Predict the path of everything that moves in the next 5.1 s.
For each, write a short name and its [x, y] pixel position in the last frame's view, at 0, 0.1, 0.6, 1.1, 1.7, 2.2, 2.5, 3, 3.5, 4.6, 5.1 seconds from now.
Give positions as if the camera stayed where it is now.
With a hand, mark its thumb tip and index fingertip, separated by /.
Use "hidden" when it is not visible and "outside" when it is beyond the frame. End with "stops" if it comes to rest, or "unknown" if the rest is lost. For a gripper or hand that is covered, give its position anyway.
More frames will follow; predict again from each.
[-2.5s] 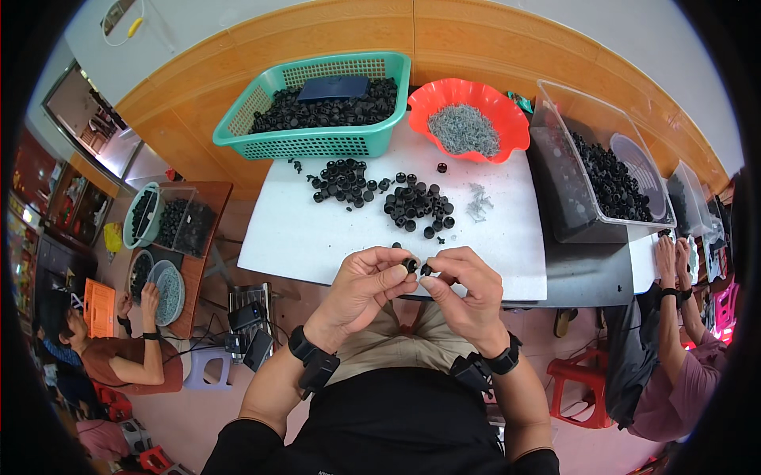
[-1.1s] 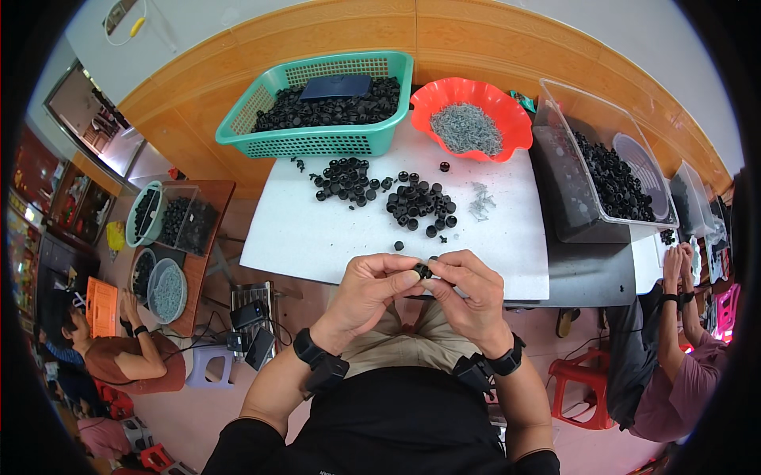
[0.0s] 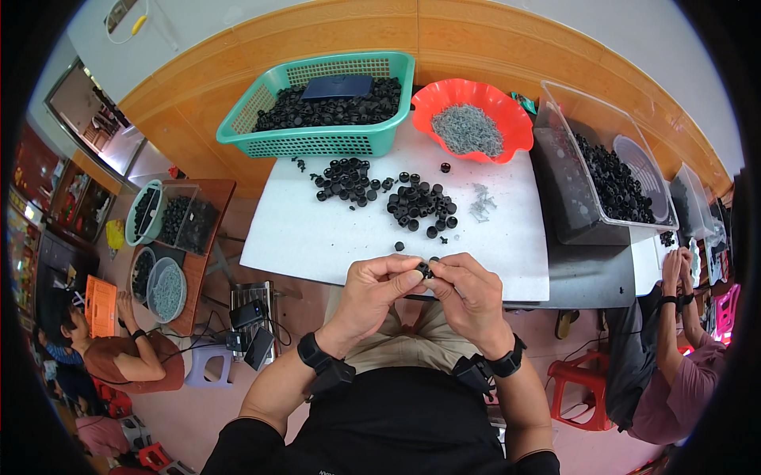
black plastic cap: [422, 270] [423, 270] [428, 272] [429, 278] [434, 285] [436, 285] [433, 289] [444, 263] [409, 98] hidden hidden
left hand: [414, 275]/[422, 263] [415, 275]/[423, 262] [420, 278]/[428, 266] [420, 281]/[425, 276] [426, 285]/[429, 286] [426, 283]/[428, 283] [423, 291]/[424, 286] [409, 275]/[411, 270] [402, 256]/[398, 249] [406, 269]/[401, 255] [405, 267]/[398, 253]
right hand: [430, 279]/[433, 267] [431, 280]/[433, 267] [434, 278]/[437, 265] [435, 284]/[440, 273] [434, 291]/[433, 273] [431, 299]/[432, 270] [427, 302]/[429, 277] [438, 276]/[445, 260] [404, 116]/[418, 100] [436, 240]/[433, 226] [418, 235]/[417, 221]

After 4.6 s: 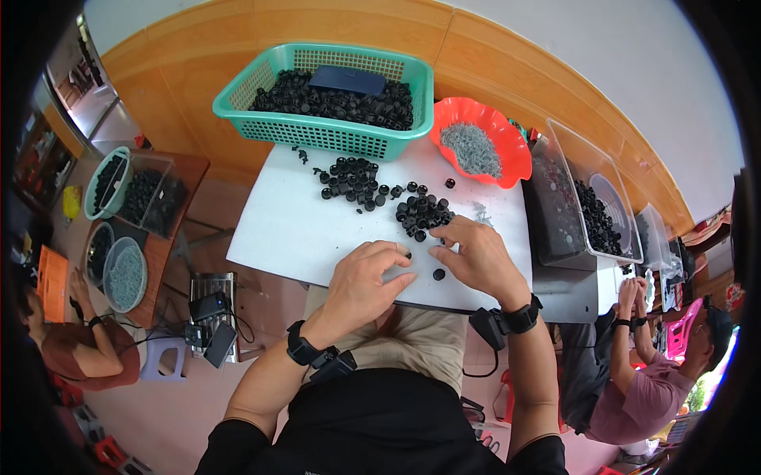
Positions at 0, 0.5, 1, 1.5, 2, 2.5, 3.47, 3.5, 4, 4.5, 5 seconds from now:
small black plastic insert: hidden hidden hidden [402, 247] [394, 248] [391, 254] [391, 260] [391, 259] [390, 257] [399, 259] [414, 266]
small metal spring: hidden hidden hidden hidden hidden hidden hidden hidden [480, 249] [439, 273] [423, 275]
left hand: [407, 278]/[403, 263] [405, 276]/[400, 261] [404, 273]/[400, 259] [398, 257]/[399, 241] [391, 257]/[395, 242] [389, 263]/[393, 249] [390, 268]/[392, 257] [389, 267]/[392, 256] [390, 267]/[391, 256] [399, 270]/[400, 256] [404, 270]/[404, 263]
right hand: [438, 251]/[434, 237] [420, 245]/[419, 230] [419, 245]/[419, 234] [415, 260]/[411, 236] [427, 251]/[424, 242] [494, 245]/[496, 236] [481, 241]/[479, 237] [482, 241]/[479, 236] [487, 253]/[481, 245] [443, 280]/[440, 271] [421, 286]/[423, 275]

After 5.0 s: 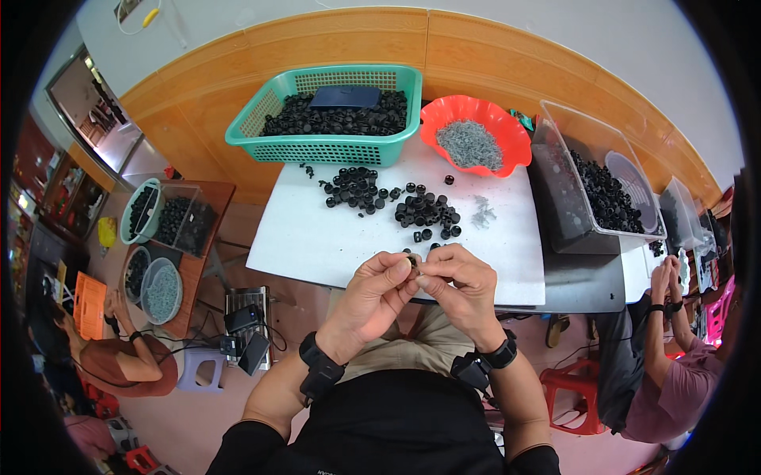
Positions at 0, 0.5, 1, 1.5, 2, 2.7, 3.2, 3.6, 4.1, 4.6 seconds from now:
small black plastic insert: [411, 261] [415, 267] [419, 271] [427, 278] [428, 279] [427, 276] [437, 273] [465, 263] [470, 262] [471, 262]
small metal spring: [419, 268] [418, 272] hidden hidden hidden hidden [431, 280] [457, 263] [462, 260] [463, 260]
left hand: [401, 265]/[401, 259] [402, 269]/[402, 266] [405, 274]/[407, 269] [416, 279]/[422, 266] [416, 278]/[426, 263] [414, 273]/[420, 265] [417, 278]/[423, 262] [402, 260]/[400, 243] [411, 254]/[409, 241] [417, 242]/[416, 231]
right hand: [419, 280]/[418, 268] [419, 281]/[419, 268] [424, 276]/[422, 263] [427, 293]/[423, 265] [428, 290]/[425, 265] [426, 285]/[431, 271] [434, 280]/[442, 265] [462, 270]/[466, 256] [467, 267]/[469, 256] [470, 267]/[470, 257]

